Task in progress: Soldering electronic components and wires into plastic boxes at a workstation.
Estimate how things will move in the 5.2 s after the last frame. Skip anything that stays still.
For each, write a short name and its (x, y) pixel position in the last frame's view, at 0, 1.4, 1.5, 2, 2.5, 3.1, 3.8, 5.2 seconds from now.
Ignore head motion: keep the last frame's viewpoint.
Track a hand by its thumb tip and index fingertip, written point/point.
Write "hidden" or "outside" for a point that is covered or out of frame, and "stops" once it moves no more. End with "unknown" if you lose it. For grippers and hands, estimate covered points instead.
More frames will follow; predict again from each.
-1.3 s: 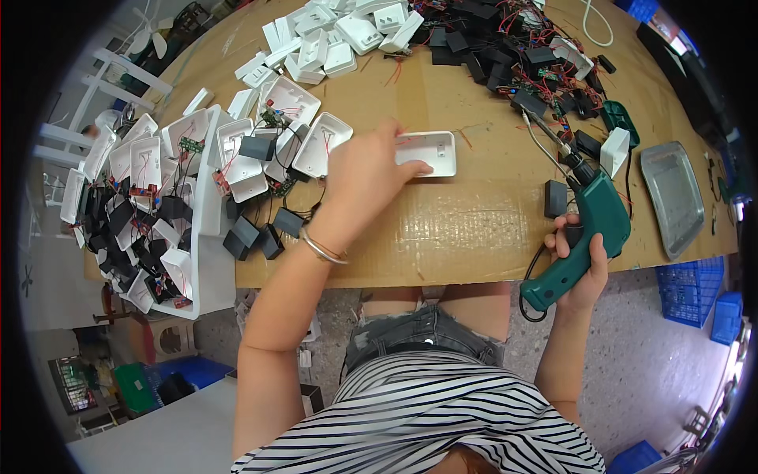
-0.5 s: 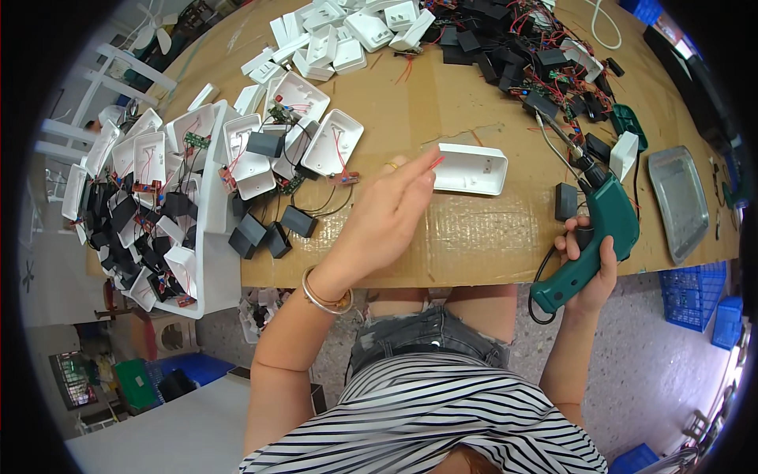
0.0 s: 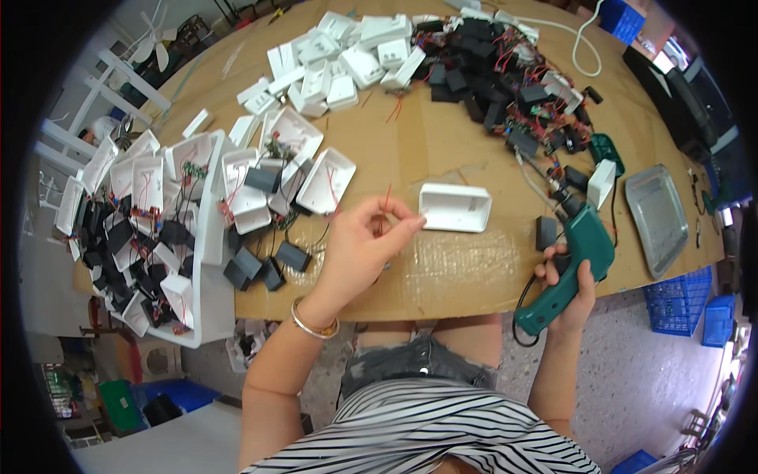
green soldering gun: (586, 241) (561, 309) (556, 307) (553, 299) (552, 301) (551, 296) hidden (568, 315)
white plastic box: (455, 207) (475, 208) (474, 208) (476, 208) hidden hidden hidden (477, 206)
left hand: (416, 225)/(406, 226) (460, 223)/(463, 210) (461, 222)/(463, 209) (468, 217)/(462, 212) unknown
right hand: (591, 261)/(563, 246) (533, 331)/(545, 301) (529, 330)/(543, 301) (520, 324)/(537, 297) stops

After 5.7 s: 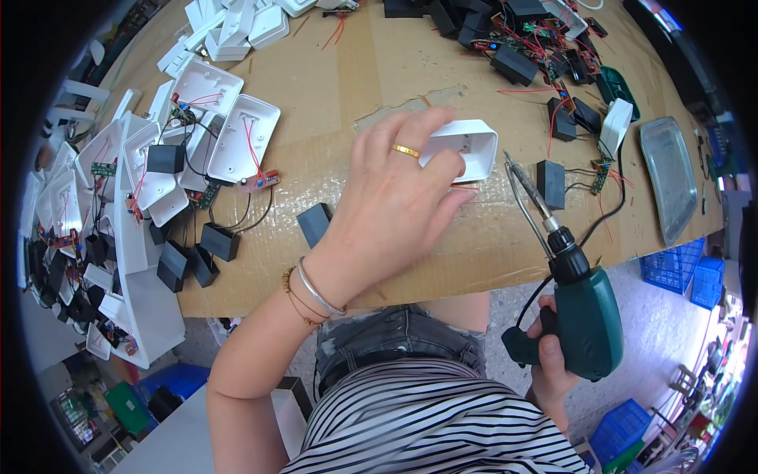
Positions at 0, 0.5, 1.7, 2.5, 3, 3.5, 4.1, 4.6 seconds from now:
green soldering gun: (586, 313) (582, 318) (556, 276) (559, 279) (556, 278) (562, 273) (561, 272) (565, 266)
left hand: (453, 196)/(449, 168) (455, 177)/(449, 169) (461, 158)/(452, 155) (455, 177)/(449, 156) (454, 204)/(453, 182) (452, 169)/(451, 156) stops
right hand: (547, 338)/(555, 295) (542, 343)/(551, 297) (514, 306)/(533, 270) (520, 305)/(536, 274) (519, 308)/(534, 269) (521, 304)/(538, 267) (520, 305)/(540, 264) (526, 297)/(538, 268)

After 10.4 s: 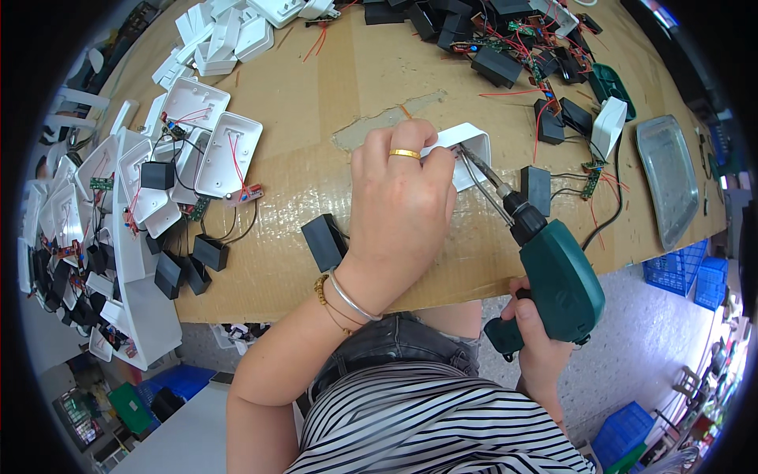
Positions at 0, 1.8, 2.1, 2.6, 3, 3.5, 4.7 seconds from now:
green soldering gun: hidden (593, 311) (593, 311) (566, 285) (578, 223) (581, 223) (649, 291)
white plastic box: (457, 158) (463, 161) (430, 164) (84, 174) (124, 155) stops
white plastic box: (154, 115) (154, 115) (154, 115) (154, 115) (147, 86) (142, 36) (395, 135)
black battery module with red wires: (324, 242) (324, 242) (292, 252) (171, 210) hidden hidden hidden
left hand: (438, 179)/(438, 168) (445, 185)/(443, 156) (409, 210)/(414, 144) (132, 125)/(111, 151) (173, 117)/(165, 110) (160, 43)/(167, 19) (366, 159)/(361, 119)

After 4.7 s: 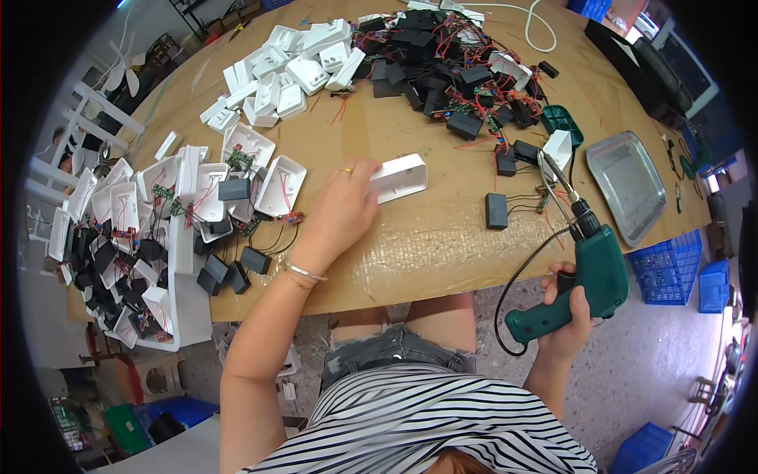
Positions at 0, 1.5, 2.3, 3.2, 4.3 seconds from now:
green soldering gun: (599, 265) (548, 253) (505, 238) (492, 224) (499, 210)
black battery module with red wires: (506, 160) (362, 227) (366, 272) (370, 274) (386, 188)
left hand: (378, 196)/(375, 168) (349, 184)/(354, 187) (395, 283)/(389, 271) (395, 274)/(391, 267) (390, 191)/(381, 186)
right hand: (579, 290)/(570, 262) (511, 287)/(517, 243) (434, 276)/(453, 239) (424, 269)/(441, 230) (445, 244)/(461, 216)

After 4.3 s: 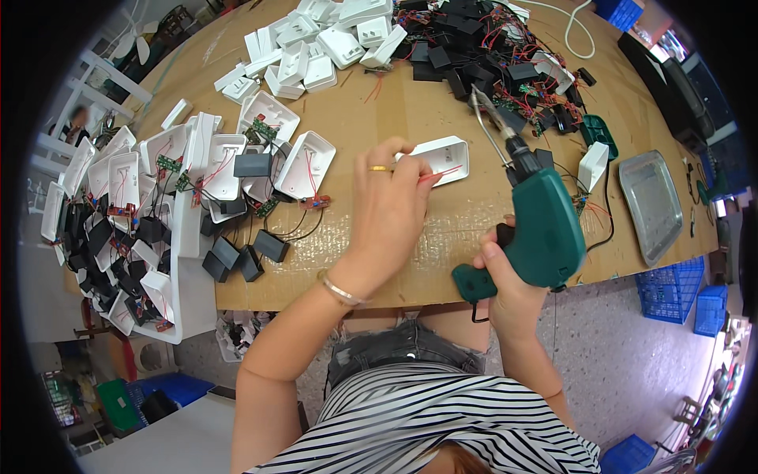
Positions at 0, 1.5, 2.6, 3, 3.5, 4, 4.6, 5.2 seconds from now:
green soldering gun: (545, 219) (532, 313) (542, 290) (543, 290) (545, 291) (547, 291) (550, 285) (559, 291)
white plastic box: (435, 162) (454, 200) stops
left hand: (432, 183)/(423, 177) (440, 217)/(433, 212) (437, 220)/(437, 213) stops
right hand: (487, 248)/(505, 219) (498, 334)/(513, 308) (509, 315)/(523, 288) (511, 315)/(524, 288) (513, 317)/(525, 289) (516, 316)/(528, 289) (521, 311)/(534, 285) (527, 318)/(539, 287)

